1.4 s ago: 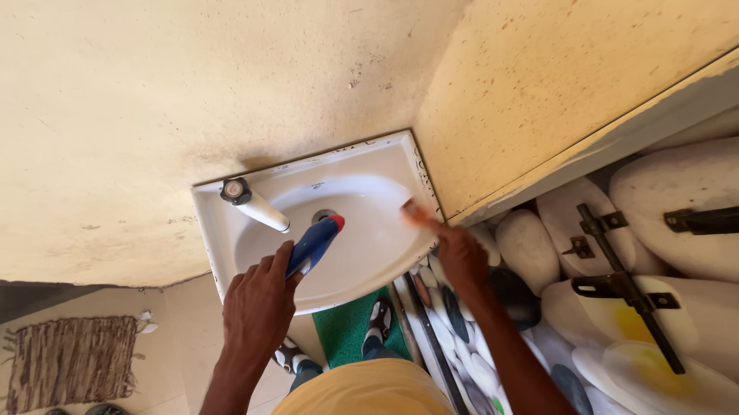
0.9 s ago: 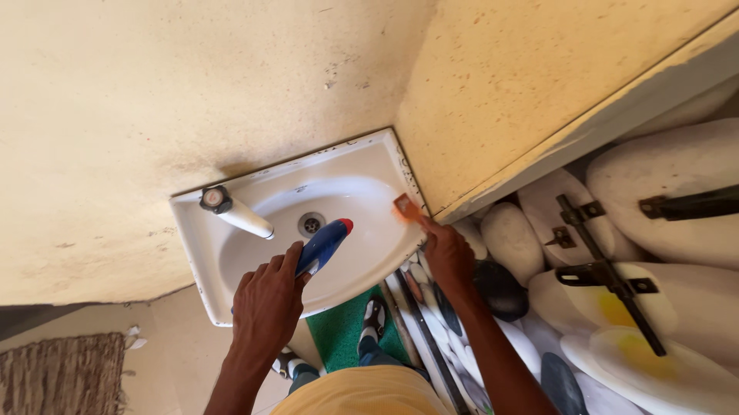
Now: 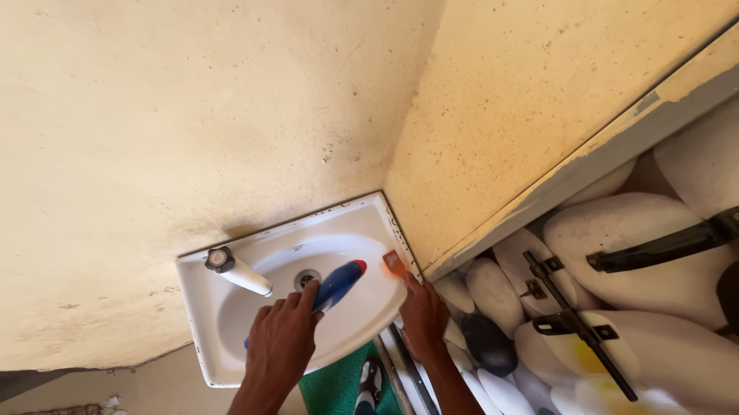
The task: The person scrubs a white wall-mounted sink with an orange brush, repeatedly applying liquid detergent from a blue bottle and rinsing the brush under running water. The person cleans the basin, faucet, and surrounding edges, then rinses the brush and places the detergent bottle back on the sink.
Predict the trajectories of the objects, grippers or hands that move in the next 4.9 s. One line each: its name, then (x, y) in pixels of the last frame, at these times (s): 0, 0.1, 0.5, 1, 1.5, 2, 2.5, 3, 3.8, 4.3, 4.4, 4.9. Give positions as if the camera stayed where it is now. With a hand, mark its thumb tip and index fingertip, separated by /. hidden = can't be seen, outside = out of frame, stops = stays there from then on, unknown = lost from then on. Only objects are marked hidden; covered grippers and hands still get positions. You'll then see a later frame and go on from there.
blue detergent bottle with red cap: (320, 297) (319, 300) (297, 308) (303, 302) (251, 324) (218, 340) (191, 356) (198, 352) (146, 360) (225, 360) (248, 359) (282, 287)
orange scrub brush: (398, 269) (386, 257) (402, 270) (373, 223) (372, 218) (261, 259) (253, 262) (305, 248) (371, 233) (355, 240) (358, 239) (352, 244)
left hand: (320, 315)/(315, 279) (318, 319)/(314, 285) (296, 327)/(290, 292) (302, 323)/(297, 286) (251, 345)/(236, 310) (223, 357)/(203, 334) (191, 381)/(170, 353) (196, 376)/(177, 349) (151, 371)/(125, 350) (215, 346)/(210, 341) (244, 347)/(233, 338) (285, 310)/(268, 287)
right hand: (408, 288)/(406, 274) (394, 278)/(393, 269) (413, 287)/(411, 276) (384, 240)/(383, 228) (377, 232)/(377, 223) (290, 278)/(273, 258) (269, 272)/(265, 262) (319, 257)/(312, 249) (380, 245)/(377, 235) (364, 253)/(363, 244) (367, 250)/(367, 241) (361, 258)/(362, 247)

